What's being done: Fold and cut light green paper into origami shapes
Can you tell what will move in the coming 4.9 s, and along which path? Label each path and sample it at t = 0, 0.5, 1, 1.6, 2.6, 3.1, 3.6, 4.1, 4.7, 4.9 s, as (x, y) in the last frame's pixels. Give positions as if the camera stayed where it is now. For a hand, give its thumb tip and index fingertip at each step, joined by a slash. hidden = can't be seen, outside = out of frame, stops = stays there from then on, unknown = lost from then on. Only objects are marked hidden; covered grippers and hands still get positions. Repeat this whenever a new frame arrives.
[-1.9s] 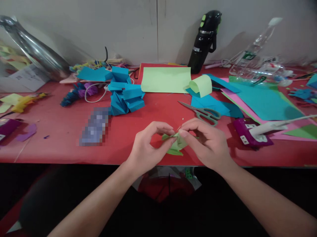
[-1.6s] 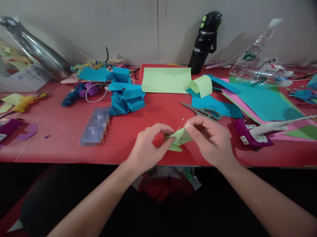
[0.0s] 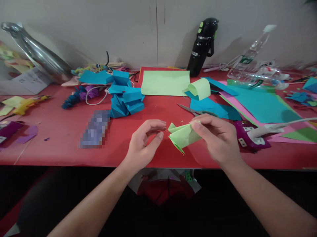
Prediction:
small light green origami piece: (183, 136) (183, 137) (174, 140) (169, 145) (169, 140) (168, 137) (168, 134) (167, 135) (168, 139) (165, 137)
left hand: (167, 134)/(169, 128) (176, 144)/(176, 129) (167, 136)/(168, 129) (170, 140)/(174, 141) (165, 132)/(166, 131) (165, 131)/(166, 130) (163, 128)/(158, 123) (163, 130)/(162, 128) (166, 133)/(166, 131) (163, 131)/(163, 130)
right hand: (194, 124)/(192, 127) (194, 123)/(191, 124) (181, 133)/(180, 134) (175, 140)/(173, 142) (176, 136)/(180, 141) (174, 132)/(175, 140) (176, 131)/(177, 137) (174, 135)/(173, 135) (177, 132)/(177, 138) (174, 135)/(174, 137)

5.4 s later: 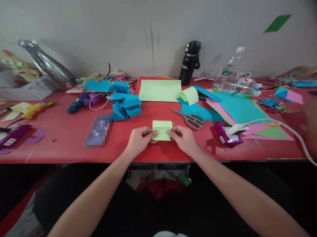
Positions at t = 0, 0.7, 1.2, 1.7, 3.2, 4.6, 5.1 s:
small light green origami piece: (162, 130) (157, 120) (164, 129) (159, 130) (154, 129) (133, 128) (140, 127)
left hand: (159, 132)/(157, 134) (151, 131)/(151, 132) (159, 133)/(158, 127) (152, 133)/(152, 121) (146, 130)/(147, 127) (130, 125)/(130, 107) (138, 124)/(142, 115)
right hand: (167, 131)/(168, 134) (172, 126)/(172, 129) (167, 134)/(165, 132) (168, 137)/(166, 135) (164, 137)/(163, 131) (166, 133)/(166, 138) (165, 134)/(165, 138)

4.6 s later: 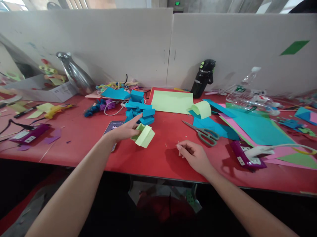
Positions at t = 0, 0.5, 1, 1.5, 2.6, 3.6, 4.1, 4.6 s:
small light green origami piece: (144, 136) (151, 136) (147, 128) (148, 128) (123, 102) (136, 111) stops
left hand: (143, 133)/(143, 115) (151, 133)/(155, 124) (142, 129)/(146, 115) (141, 130)/(148, 120) (118, 100)/(120, 97) (154, 147)/(160, 144) (153, 152)/(160, 153) (149, 153)/(158, 155)
right hand: (179, 146)/(178, 151) (179, 146)/(177, 150) (178, 147)/(177, 151) (178, 147)/(177, 151) (178, 147)/(178, 151) (178, 114)/(178, 110) (172, 110)/(173, 111) (169, 110)/(171, 112)

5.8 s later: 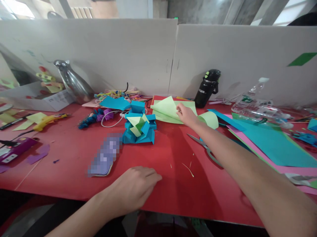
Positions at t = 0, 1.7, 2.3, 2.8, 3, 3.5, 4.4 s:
light green paper sheet: (171, 109) (176, 107) (176, 103) (177, 102) (177, 101) (174, 104) (175, 106)
bunch of red and green paper sheets: hidden hidden (163, 104) (162, 104) (162, 105) (164, 111) (161, 112)
left hand: (155, 182)/(163, 182) (157, 192)/(165, 194) stops
right hand: (178, 112)/(175, 111) (170, 122)/(170, 118) (177, 113)/(177, 114) (175, 111)/(175, 113) (176, 110)/(175, 112) (173, 111)/(173, 112) (172, 117)/(172, 121)

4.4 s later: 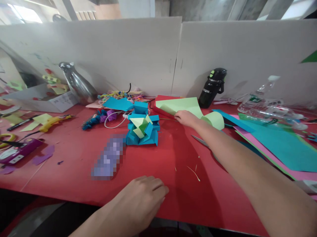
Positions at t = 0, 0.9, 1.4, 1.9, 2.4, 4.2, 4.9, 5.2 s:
light green paper sheet: (179, 106) (181, 106) (181, 77) (179, 121) (174, 115) (182, 167) (187, 166) (190, 161)
bunch of red and green paper sheets: (164, 113) (164, 108) (173, 86) (165, 121) (163, 118) (211, 132) stops
left hand: (160, 197)/(169, 197) (162, 197)/(170, 197) (162, 197)/(171, 197) (165, 194)/(171, 196) (164, 188)/(170, 191) (164, 165)/(159, 153) (169, 171)/(167, 160) (167, 168)/(170, 157)
right hand: (176, 118)/(175, 121) (175, 117)/(173, 116) (183, 96)/(181, 92) (164, 121)/(172, 127) (171, 113)/(183, 119) (225, 178)/(212, 168) (218, 163)/(217, 167) (218, 159)/(216, 161)

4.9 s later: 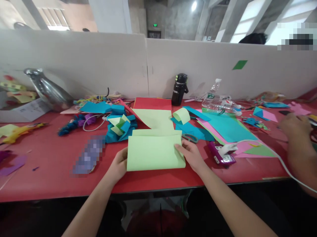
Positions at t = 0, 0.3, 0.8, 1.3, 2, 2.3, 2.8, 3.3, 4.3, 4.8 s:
light green paper sheet: (156, 151) (158, 148) (157, 154) (157, 158) (156, 157) (154, 154) (147, 151) (144, 157) (154, 177) (153, 182)
left hand: (140, 157)/(141, 150) (140, 155)/(144, 147) (128, 143)/(139, 142) (141, 152)/(139, 147) (139, 151)/(138, 146) (137, 148)/(135, 144) (116, 139)/(122, 139) (113, 141)/(113, 141) (148, 170)/(152, 157) (148, 175)/(153, 163)
right hand: (175, 144)/(177, 149) (177, 142)/(178, 145) (175, 144)/(177, 141) (177, 141)/(177, 147) (178, 142)/(184, 151) (179, 142)/(179, 140) (177, 150)/(178, 152) (175, 204)/(159, 171) (185, 178)/(182, 173) (177, 166)/(175, 160)

